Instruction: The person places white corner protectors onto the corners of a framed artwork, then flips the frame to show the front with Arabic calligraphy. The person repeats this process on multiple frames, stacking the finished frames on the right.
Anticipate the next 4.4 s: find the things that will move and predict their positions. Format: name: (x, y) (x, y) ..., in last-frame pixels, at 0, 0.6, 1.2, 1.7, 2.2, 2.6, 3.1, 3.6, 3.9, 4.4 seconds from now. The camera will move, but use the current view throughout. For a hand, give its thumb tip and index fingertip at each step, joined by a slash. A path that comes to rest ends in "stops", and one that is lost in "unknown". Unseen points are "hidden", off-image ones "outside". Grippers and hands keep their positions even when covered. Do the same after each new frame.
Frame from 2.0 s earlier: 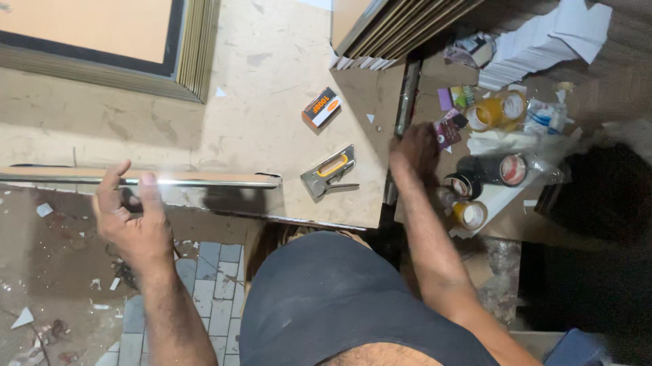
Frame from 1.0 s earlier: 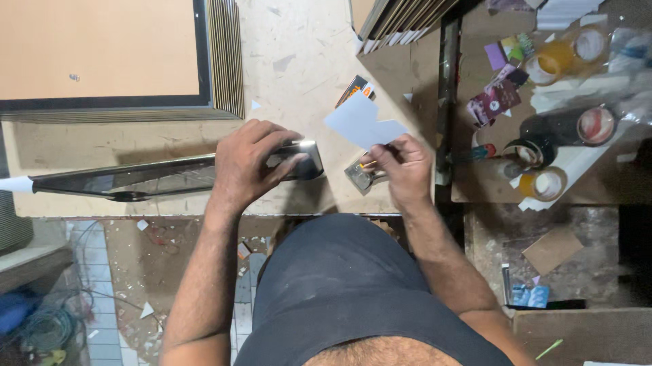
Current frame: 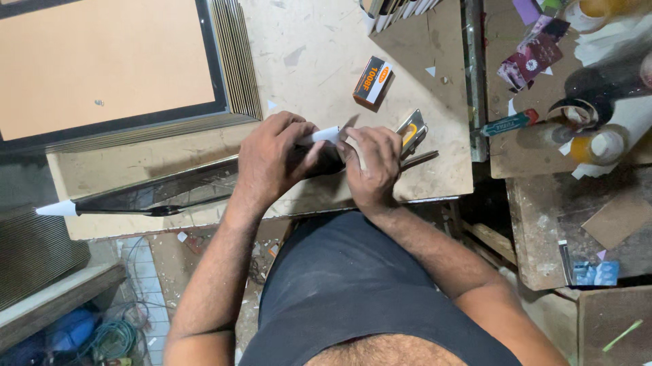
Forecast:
black and gold picture frame: (194, 185) (222, 192) (290, 190) (286, 190) (283, 193) (284, 192) (293, 186) (308, 199) (303, 191) outside
metal staple gun with yellow grip: (410, 137) (410, 137) (410, 137) (410, 137) (444, 175) (431, 178) (471, 145) (476, 127) stops
white paper corner protector: (326, 135) (360, 153) (403, 169) (413, 165) (413, 167) (413, 164) (413, 160) (425, 132) (406, 138) hidden
left hand: (318, 149)/(309, 130) (328, 179)/(321, 142) (334, 218)/(337, 186) (415, 181)/(414, 150) (419, 185)/(415, 160) (417, 183)/(416, 157) (283, 191)/(245, 191) (245, 260)/(246, 255) (219, 333)/(248, 249) (340, 187)/(302, 157)
right hand: (342, 146)/(352, 132) (364, 159)/(369, 146) (418, 175)/(403, 164) (429, 178)/(418, 161) (458, 188)/(466, 173) (432, 186)/(449, 180) (448, 167)/(471, 144) (393, 196)/(398, 164) (403, 260)/(388, 191) (519, 52)/(537, 31)

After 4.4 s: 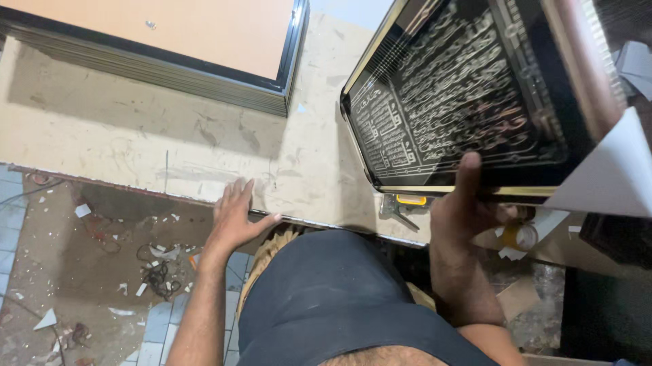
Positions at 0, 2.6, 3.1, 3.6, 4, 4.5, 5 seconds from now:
black and gold picture frame: (464, 102) (432, 14) stops
black and gold picture frame: (168, 28) hidden (221, 181) (201, 180) (212, 196) (229, 230) (281, 249)
white paper corner protector: hidden hidden hidden (438, 86) (402, 101) (434, 174) (401, 262)
right hand: (463, 164)/(476, 155) (478, 170)/(492, 165) (497, 140)/(502, 138) (436, 117)/(457, 94) (394, 132)/(412, 105) (421, 191)/(431, 153) (405, 274)/(406, 250)

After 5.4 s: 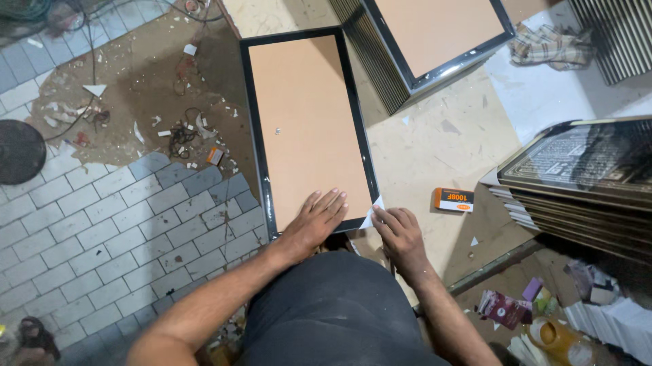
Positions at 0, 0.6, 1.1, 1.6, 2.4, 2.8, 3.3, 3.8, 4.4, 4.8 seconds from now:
black and gold picture frame: (308, 132) (307, 126) (307, 127) (305, 125) (308, 135) (305, 127) (339, 147) (375, 158) (363, 106) (373, 112)
metal staple gun with yellow grip: hidden hidden (402, 258) (397, 242) (380, 229) (415, 246) (455, 264) stops
white paper corner protector: (374, 213) (373, 206) (371, 208) (372, 209) (373, 212) (369, 211) (404, 200) hidden hidden hidden
white paper corner protector: hidden hidden hidden hidden hidden hidden hidden hidden (469, 222) (441, 183)
left hand: (327, 227)/(346, 204) (364, 222)/(379, 202) (368, 223)/(376, 204) (369, 227)/(376, 208) (369, 227)/(379, 207) (276, 142)/(241, 117) (317, 120)/(312, 111) (379, 171)/(370, 150) (434, 203)/(444, 187) (438, 187)/(473, 165)
right hand: (382, 232)/(375, 215) (373, 227)/(364, 213) (402, 267)/(416, 248) (388, 247)/(403, 250) (372, 232)/(388, 242) (365, 238)/(380, 219) (450, 243)/(473, 243) (498, 307)/(511, 310) (456, 243)/(465, 241) (424, 199)/(430, 201)

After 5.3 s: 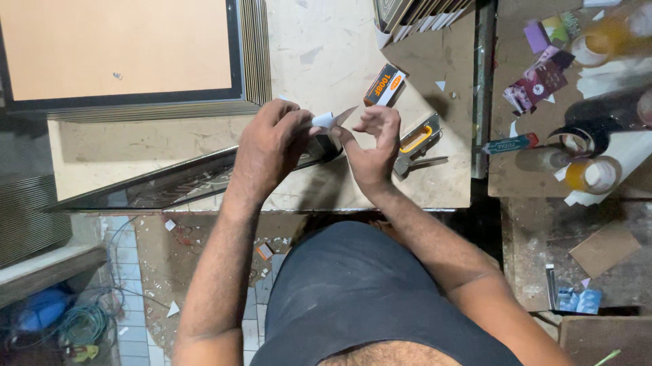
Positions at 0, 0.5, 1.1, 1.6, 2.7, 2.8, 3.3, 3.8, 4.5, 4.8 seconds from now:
black and gold picture frame: (194, 178) (206, 185) (275, 199) (278, 196) (279, 195) (283, 193) (288, 188) (259, 256) (239, 197) (159, 222)
metal staple gun with yellow grip: (417, 143) (417, 143) (417, 143) (417, 143) (412, 183) (419, 179) (426, 150) stops
white paper corner protector: hidden hidden (343, 98) (341, 88) (341, 88) (341, 88) (335, 81) (239, 174) hidden hidden
white paper corner protector: (328, 119) (354, 135) (396, 174) (400, 172) (407, 167) (406, 165) (399, 141) (321, 142) hidden hidden
left hand: (312, 132)/(307, 115) (358, 145)/(340, 133) (321, 217)/(324, 192) (399, 190)/(401, 159) (409, 185)/(409, 160) (400, 182)/(393, 151) (225, 238)/(210, 229) (267, 314)/(246, 287) (253, 210)/(217, 195) (280, 127)/(248, 114)
right hand: (338, 129)/(359, 114) (356, 141)/(360, 132) (413, 174)/(398, 168) (413, 179)/(399, 172) (420, 189)/(438, 183) (428, 182)/(449, 175) (388, 188)/(383, 161) (343, 158)/(328, 144) (532, 55)/(544, 41) (484, 32)/(486, 30)

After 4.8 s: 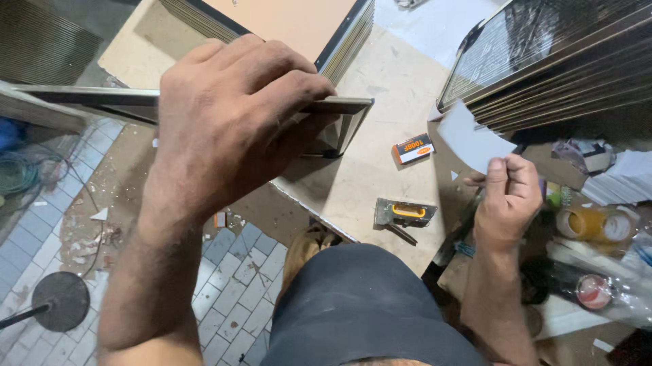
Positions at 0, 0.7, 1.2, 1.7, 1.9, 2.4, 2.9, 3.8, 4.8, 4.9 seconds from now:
black and gold picture frame: (199, 112) (192, 103) (197, 114) (212, 182) (249, 207) (267, 175) (269, 165) (270, 172) (241, 167) (256, 167)
metal staple gun with yellow grip: (404, 216) (404, 216) (404, 216) (404, 216) (404, 216) (404, 216) (404, 216) (369, 218) (419, 207) (419, 207)
white paper corner protector: hidden hidden hidden hidden (237, 142) (187, 126) (188, 134) hidden hidden hidden
white paper corner protector: hidden hidden hidden hidden (323, 132) (253, 81) hidden hidden (202, 107) (193, 121)
white paper corner protector: (472, 139) (336, 70) (332, 116) (335, 214) (349, 255) (365, 212) (369, 205) (373, 209) (355, 189) (355, 187)
left hand: (321, 113)/(309, 89) (321, 101)/(305, 59) (321, 130)/(310, 91) (314, 230)/(295, 192) (234, 265)/(246, 212) (307, 255)/(311, 222) (364, 237)/(359, 198) (374, 222)/(371, 203) (233, 184)/(218, 173) (237, 170)/(221, 160)
right hand: (496, 163)/(498, 163) (361, 116)/(385, 100) (352, 123)/(394, 115) (317, 230)/(334, 194) (339, 265)/(347, 233) (373, 225)/(361, 211) (378, 217)/(366, 207) (389, 231)/(402, 227) (372, 207)/(378, 187) (400, 196)/(417, 179)

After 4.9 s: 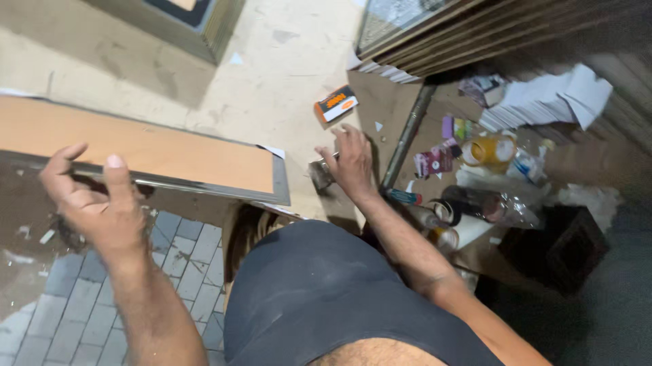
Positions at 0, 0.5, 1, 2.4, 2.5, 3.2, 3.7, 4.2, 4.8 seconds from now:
black and gold picture frame: (138, 149) (162, 140) (97, 93) (98, 88) (93, 94) (153, 152) (161, 148) (155, 147) (154, 148)
metal staple gun with yellow grip: (325, 174) (325, 174) (325, 174) (325, 174) (325, 174) (325, 174) (325, 174) (307, 190) (287, 185)
white paper corner protector: hidden hidden hidden outside outside (4, 224) (55, 224) stops
white paper corner protector: (12, 93) hidden hidden hidden hidden (3, 100) (12, 109) stops
white paper corner protector: (273, 151) (280, 151) hidden hidden hidden (267, 86) (271, 77) stops
white paper corner protector: hidden hidden (427, 147) (288, 125) (289, 133) (285, 182) (294, 173) stops
left hand: (109, 159)/(78, 149) (154, 135)/(129, 121) (281, 144)/(283, 128) (277, 138)/(277, 115) (281, 146)/(278, 123) (206, 198)/(228, 176) (291, 190)/(301, 163) (294, 186)/(300, 167) (293, 188)/(299, 170)
right hand: (321, 149)/(335, 130) (416, 169)/(425, 167) (425, 152)/(430, 149) (293, 135)/(303, 125) (285, 142)/(299, 131) (295, 195)/(284, 182) (300, 190)/(294, 173) (322, 208)/(333, 201) (300, 195)/(317, 198)

